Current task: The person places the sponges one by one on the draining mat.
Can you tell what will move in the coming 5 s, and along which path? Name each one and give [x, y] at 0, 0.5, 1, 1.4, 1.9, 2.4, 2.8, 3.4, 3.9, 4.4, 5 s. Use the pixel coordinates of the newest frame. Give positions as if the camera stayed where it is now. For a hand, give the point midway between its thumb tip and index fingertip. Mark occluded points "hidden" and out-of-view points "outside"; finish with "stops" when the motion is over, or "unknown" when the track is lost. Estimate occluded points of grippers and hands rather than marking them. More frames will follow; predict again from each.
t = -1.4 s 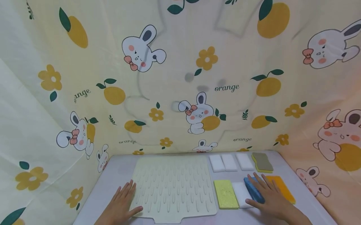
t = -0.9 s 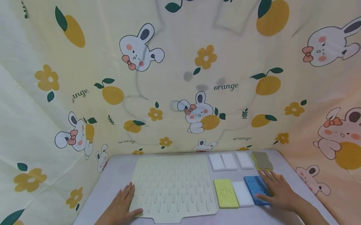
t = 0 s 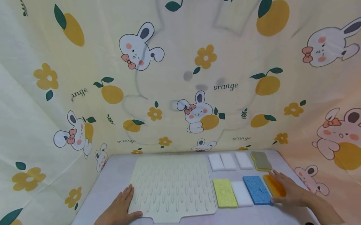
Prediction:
orange and yellow sponge: [275, 187] [276, 188] [276, 187] [279, 181] [263, 176] [241, 172] [226, 170] [205, 169] [190, 169] [178, 169] [166, 167]
right hand: [272, 185] [274, 187] [276, 188] [278, 181] [261, 176] [241, 172] [226, 169] [206, 167] [192, 168] [180, 168] [168, 166]

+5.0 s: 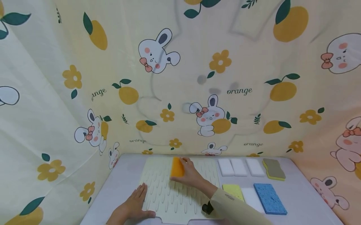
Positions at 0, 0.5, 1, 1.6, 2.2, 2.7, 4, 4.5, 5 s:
orange and yellow sponge: [177, 168] [168, 167] [162, 167] [159, 167] stops
right hand: [178, 168] [169, 167] [164, 167] [162, 166] [162, 167] [164, 168] [179, 170] [189, 171] [203, 171]

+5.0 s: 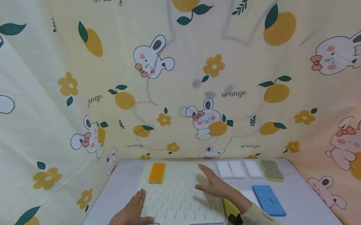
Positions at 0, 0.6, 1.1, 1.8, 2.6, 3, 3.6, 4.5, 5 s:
blue sponge: [269, 200] [269, 200] [269, 200] [269, 200] [269, 200] [266, 200] [266, 200] [254, 188] [240, 183]
right hand: [201, 174] [223, 177] [244, 180] [265, 191] [268, 197] [268, 198] [269, 200] [257, 187] [242, 184]

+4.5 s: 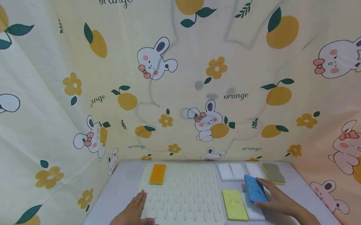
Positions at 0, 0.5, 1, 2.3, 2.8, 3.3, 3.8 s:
blue sponge: [256, 191] [241, 186] [230, 182] [200, 176] [192, 172] [184, 172] [178, 174]
right hand: [258, 190] [244, 186] [232, 183] [204, 175] [195, 172] [187, 172] [181, 174]

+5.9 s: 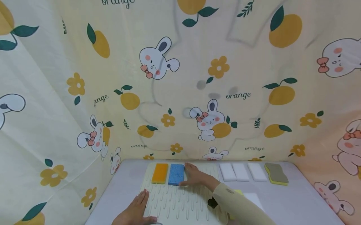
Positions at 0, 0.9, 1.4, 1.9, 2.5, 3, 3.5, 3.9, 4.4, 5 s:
right hand: [186, 173] [208, 171] [223, 170] [242, 172] [263, 168] [270, 167] [270, 166] [273, 170] [276, 174] [276, 173]

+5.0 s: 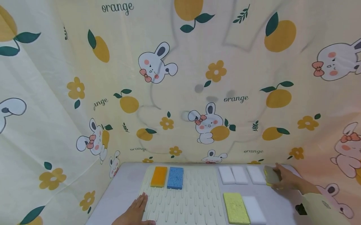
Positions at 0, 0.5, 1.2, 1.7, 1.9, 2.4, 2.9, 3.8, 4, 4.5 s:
gray and yellow wavy sponge: [273, 176] [274, 176] [275, 174] [267, 171] [263, 172] [248, 172] [237, 173] [225, 175] [223, 175] [218, 176]
right hand: [275, 176] [275, 176] [278, 173] [271, 171] [267, 171] [252, 171] [241, 172] [228, 174] [226, 174] [220, 175]

